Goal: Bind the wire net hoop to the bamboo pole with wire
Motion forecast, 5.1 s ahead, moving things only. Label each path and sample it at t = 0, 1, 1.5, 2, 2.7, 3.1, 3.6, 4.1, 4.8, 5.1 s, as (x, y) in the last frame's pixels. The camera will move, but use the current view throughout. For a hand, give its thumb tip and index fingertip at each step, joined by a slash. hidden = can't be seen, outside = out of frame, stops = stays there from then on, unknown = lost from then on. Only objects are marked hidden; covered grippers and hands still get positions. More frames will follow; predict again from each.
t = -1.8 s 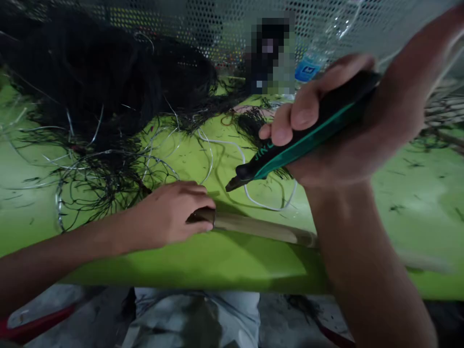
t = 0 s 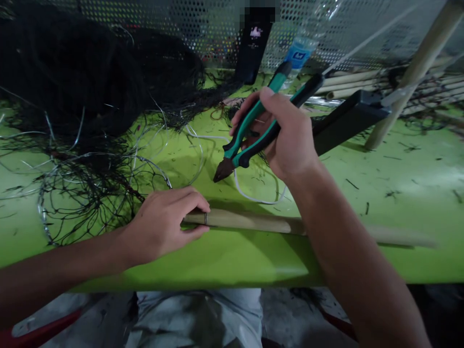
green and black cutting pliers: (260, 128) (271, 126) (262, 136) (255, 144) (218, 133) (220, 145) (229, 139) (238, 158) hidden hidden
bamboo pole with wire net hoop: (286, 225) (285, 224) (275, 221) (271, 220) (267, 223) (268, 222) (290, 233) (303, 255) (281, 244) (282, 233)
left hand: (205, 219)/(205, 212) (206, 228)/(203, 205) (201, 222)/(195, 210) (201, 222)/(194, 211) (197, 218)/(191, 210) (199, 220)/(194, 210) (198, 223)/(196, 209) (253, 226)/(250, 164) (236, 227)/(234, 207) (220, 233)/(218, 204)
right hand: (266, 74)/(246, 109) (313, 62)/(262, 91) unknown

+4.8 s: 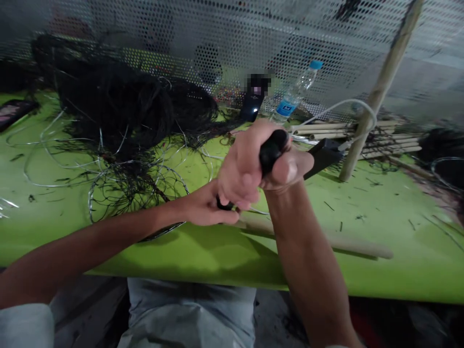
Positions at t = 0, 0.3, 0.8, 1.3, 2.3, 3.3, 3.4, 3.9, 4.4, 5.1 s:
green and black cutting pliers: (249, 173) (250, 174) (250, 178) (234, 181) (235, 171) (234, 158) (256, 146) (254, 159) (247, 156) (238, 153)
bamboo pole with wire net hoop: (270, 229) (271, 229) (264, 225) (283, 233) (293, 238) (259, 226) (275, 230) (270, 223) (267, 222) (265, 224)
left hand: (241, 218)/(240, 205) (226, 227)/(225, 207) (216, 223)/(211, 214) (215, 222)/(212, 215) (216, 222)/(208, 218) (215, 222)/(214, 212) (214, 222)/(215, 207) (214, 220)/(215, 212) (212, 221)/(210, 207) (210, 219)/(212, 198)

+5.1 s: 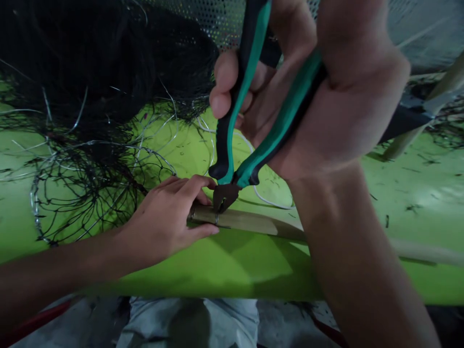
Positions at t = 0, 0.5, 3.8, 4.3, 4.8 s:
bamboo pole with wire net hoop: (294, 231) (296, 231) (346, 258) (282, 232) (285, 237)
left hand: (211, 220)/(213, 191) (210, 220)/(210, 197) (256, 196)/(254, 175) (249, 201)/(243, 192) (277, 232)/(268, 206)

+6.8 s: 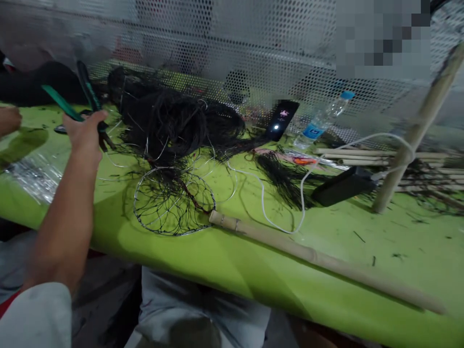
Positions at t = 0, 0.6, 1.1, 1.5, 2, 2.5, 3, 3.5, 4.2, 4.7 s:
green and black cutting pliers: (86, 108) (99, 133) (127, 136) (162, 139) hidden hidden hidden hidden hidden hidden
bamboo pole with wire net hoop: (304, 253) (304, 253) (304, 253) (268, 237) (309, 240) (309, 238) (309, 240) (308, 236) (283, 225) (288, 220)
left hand: (114, 105)/(106, 120) (127, 136)/(107, 138) (215, 173)/(210, 158) (234, 228)/(235, 219) (234, 228)/(235, 222) (232, 228)/(242, 219) (231, 230)/(239, 219) (228, 222)/(235, 216) stops

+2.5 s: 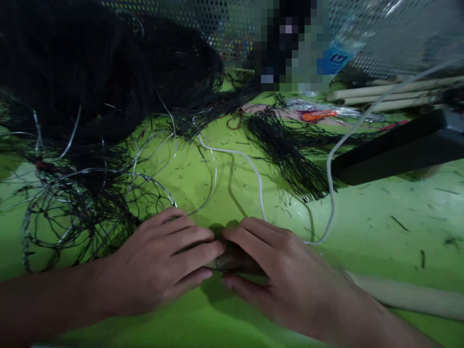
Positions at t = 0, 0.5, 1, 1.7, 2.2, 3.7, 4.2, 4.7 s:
bamboo pole with wire net hoop: (352, 283) (360, 301) (360, 299) (305, 285) (321, 287) hidden hidden outside
left hand: (208, 262)/(223, 246) (207, 264)/(217, 246) (201, 250)/(211, 240) (200, 250)/(209, 238) (200, 255)/(212, 240) (178, 258)/(194, 216) (161, 263)/(181, 236) (175, 259)/(185, 245)
right hand: (227, 272)/(226, 252) (229, 262)/(230, 251) (224, 255)/(230, 240) (252, 208)/(238, 195) (276, 72)/(283, 66) unknown

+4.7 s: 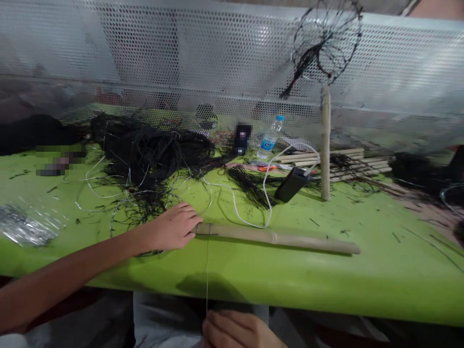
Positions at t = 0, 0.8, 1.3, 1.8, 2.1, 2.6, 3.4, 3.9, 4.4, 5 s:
short thin binding wire: hidden (205, 248) (211, 235) (212, 227) (205, 223) (210, 223) (208, 224) (208, 227) (209, 229) (207, 232)
left hand: (194, 231)/(199, 226) (204, 216)/(211, 221) (208, 218)/(204, 224) (211, 213)/(212, 219) (215, 213)/(216, 209) (212, 224)/(210, 222) (212, 217)/(213, 221) (214, 215)/(211, 221) (213, 217)/(216, 206) (207, 221)/(215, 218)

